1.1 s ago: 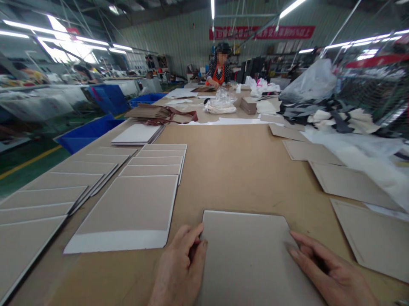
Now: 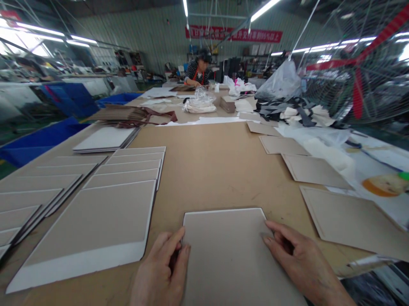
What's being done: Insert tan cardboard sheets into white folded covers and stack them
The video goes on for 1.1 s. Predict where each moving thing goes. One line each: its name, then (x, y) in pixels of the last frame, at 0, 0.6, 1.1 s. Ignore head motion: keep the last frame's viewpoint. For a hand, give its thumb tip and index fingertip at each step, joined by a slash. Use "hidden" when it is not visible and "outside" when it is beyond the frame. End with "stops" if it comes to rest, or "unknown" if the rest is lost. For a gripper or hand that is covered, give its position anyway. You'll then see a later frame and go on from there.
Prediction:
left hand: (187, 247)/(187, 231) (218, 276)/(213, 246) (216, 301)/(213, 251)
right hand: (267, 236)/(263, 226) (249, 252)/(223, 240) (271, 211)/(260, 206)

